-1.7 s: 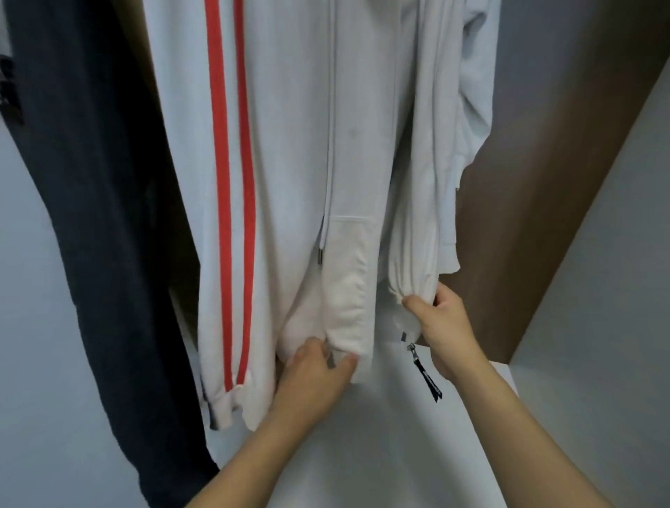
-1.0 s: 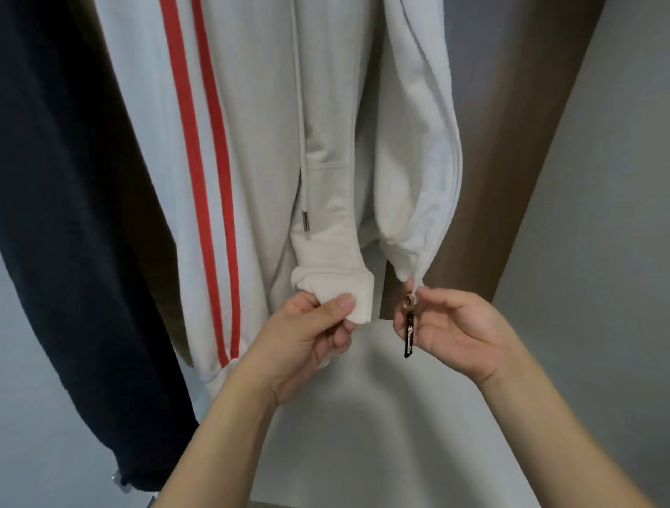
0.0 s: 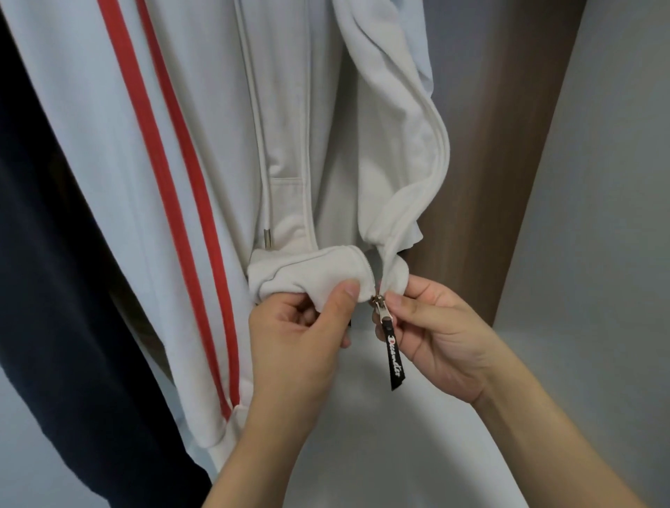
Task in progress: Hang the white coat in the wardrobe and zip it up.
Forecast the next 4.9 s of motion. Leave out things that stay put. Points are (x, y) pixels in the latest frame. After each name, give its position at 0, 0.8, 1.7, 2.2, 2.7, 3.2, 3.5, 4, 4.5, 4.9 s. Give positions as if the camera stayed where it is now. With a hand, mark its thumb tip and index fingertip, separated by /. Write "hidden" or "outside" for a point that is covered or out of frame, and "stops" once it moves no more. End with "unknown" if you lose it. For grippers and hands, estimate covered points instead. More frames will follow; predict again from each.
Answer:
white hooded coat with red stripes: (262, 147) (260, 157) (265, 167) (271, 168) (280, 162) (282, 121) (289, 100) (307, 95) outside outside
left hand: (352, 281)/(340, 319) (342, 283)/(339, 320) (349, 283)/(350, 316) (353, 283)/(357, 311) (402, 332)/(354, 341) (375, 242)/(363, 266) (379, 237)/(359, 260) (356, 160)/(339, 173) outside/(361, 4) outside
right hand: (383, 298)/(363, 288) (371, 298)/(351, 288) (376, 294)/(367, 290) (376, 285)/(373, 283) (374, 291)/(368, 281) (386, 286)/(371, 265) (393, 285)/(388, 256) (402, 302)/(402, 282) (391, 216)/(418, 217) (376, 126)/(400, 128)

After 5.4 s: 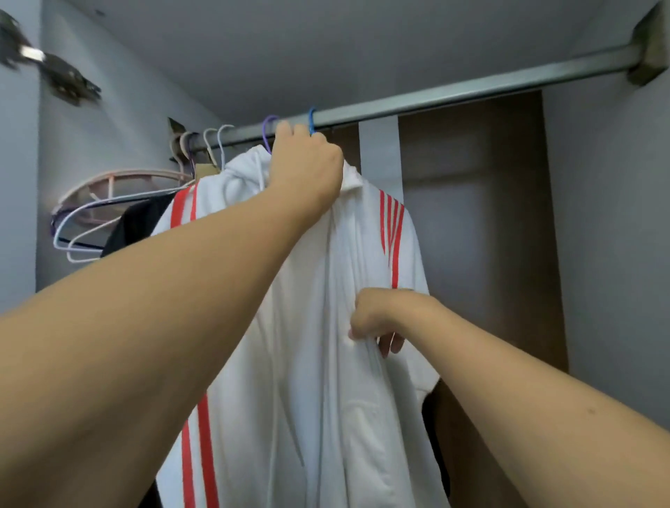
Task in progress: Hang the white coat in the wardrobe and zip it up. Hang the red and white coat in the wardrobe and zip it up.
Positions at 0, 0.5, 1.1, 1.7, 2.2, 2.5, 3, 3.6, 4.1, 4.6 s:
white hooded coat with red stripes: (309, 346) (316, 304) (323, 287) (317, 327) stops
left hand: (316, 164)/(319, 171) (315, 148)/(312, 154) (340, 147)/(326, 145) (328, 7)/(325, 24) outside outside unknown
right hand: (358, 331)/(367, 333) (352, 235)/(357, 242) (371, 210)/(381, 209) (399, 63)/(403, 82) outside outside unknown

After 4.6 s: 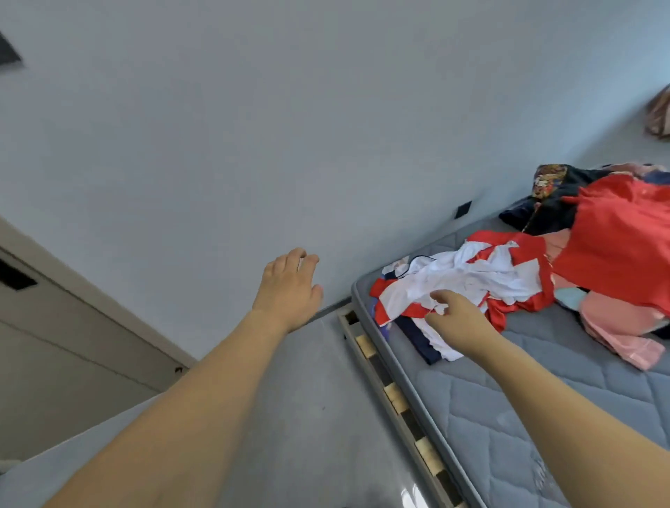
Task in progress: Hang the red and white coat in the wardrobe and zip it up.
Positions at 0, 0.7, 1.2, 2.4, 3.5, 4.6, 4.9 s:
red and white track coat: (476, 278) (476, 278) (472, 286) (513, 343) hidden hidden hidden
left hand: (318, 281)/(315, 255) (453, 262)/(455, 255) (452, 299)/(444, 294) (545, 308)/(547, 314) unknown
right hand: (431, 316)/(431, 294) (500, 281)/(513, 284) (496, 302)/(495, 307) (580, 380)/(581, 384) unknown

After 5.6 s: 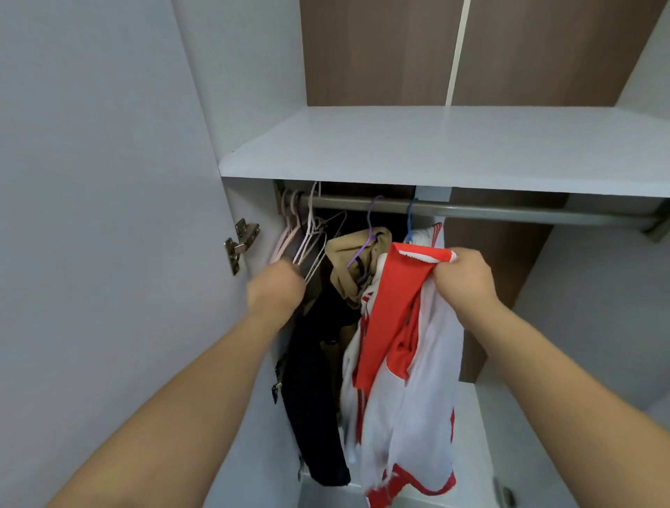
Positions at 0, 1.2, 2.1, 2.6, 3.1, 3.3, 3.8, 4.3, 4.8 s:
red and white track coat: (414, 367) outside outside outside outside outside (475, 463) (454, 365) (444, 335)
white wire hanger: (307, 243) (563, 497) (668, 305) outside (605, 246) (611, 239) (467, 280) (454, 225) (437, 221)
left hand: (289, 275)/(291, 279) (527, 506)/outside (567, 470)/(489, 396) (426, 342)/(406, 358) (620, 277)/(627, 277) (601, 287)/(565, 292) (459, 331)/(450, 313) (448, 266)/(446, 247) (433, 253)/(430, 235)
right hand: (440, 264)/(433, 276) (656, 355)/outside outside outside outside outside (519, 326)/(510, 320) (489, 285)/(487, 281) (470, 279)/(468, 272)

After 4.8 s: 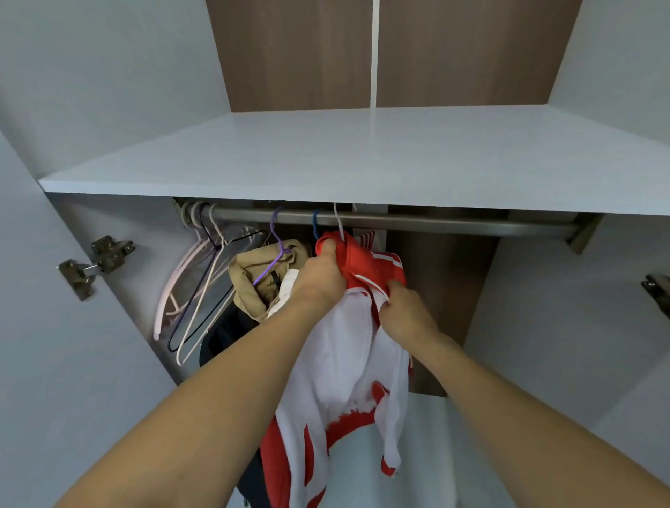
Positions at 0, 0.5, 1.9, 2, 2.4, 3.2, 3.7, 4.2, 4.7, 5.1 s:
red and white track coat: (340, 361) (344, 359) (315, 398) (316, 401) (319, 421) (320, 445) (320, 443) (323, 443) (322, 442) (324, 430)
white wire hanger: (341, 233) (346, 251) stops
left hand: (333, 268)/(332, 249) (333, 297)/(330, 273) (351, 468)/(350, 453) (351, 464)/(349, 459) (355, 484)/(352, 485) (345, 472)/(346, 477) (345, 467)/(344, 465) (349, 467)/(351, 468) (350, 470)/(354, 477) (359, 495)/(358, 505)
right hand: (371, 298)/(375, 289) (383, 333)/(378, 323) (371, 453)/(367, 447) (370, 462)/(365, 454) (363, 479)/(361, 473) (354, 478)/(352, 478) (353, 477)/(352, 477) (354, 474)/(352, 474) (355, 476)/(353, 476) (365, 466)/(362, 470)

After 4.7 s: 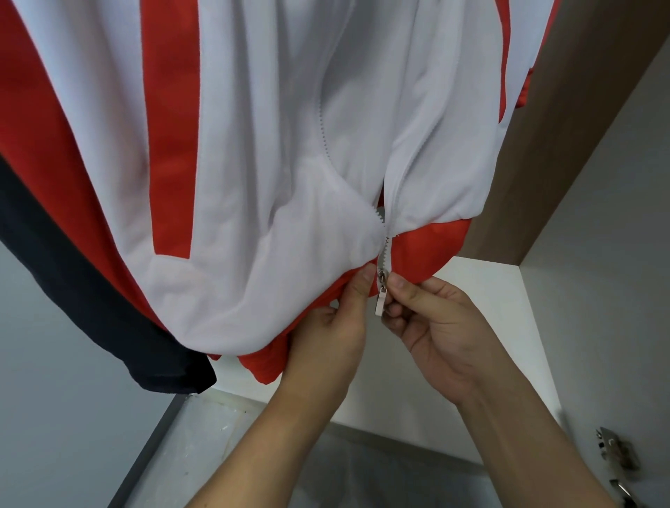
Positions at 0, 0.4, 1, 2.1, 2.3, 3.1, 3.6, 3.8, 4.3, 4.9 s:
red and white track coat: (288, 152) (298, 135) (291, 131) (307, 106) (308, 90) (316, 52) outside outside outside outside
left hand: (374, 255)/(386, 264) (400, 323)/(392, 351) (389, 296)/(380, 299) (394, 254)/(385, 272) (409, 245)/(389, 267) (385, 188)/(379, 190) (422, 118)/(423, 121) outside unknown
right hand: (386, 279)/(380, 280) (416, 260)/(409, 268) (409, 276)/(398, 282) (427, 268)/(409, 258) (420, 271)/(409, 245) (425, 264)/(420, 257) (423, 201)/(435, 210) (434, 219)/(451, 228) outside unknown

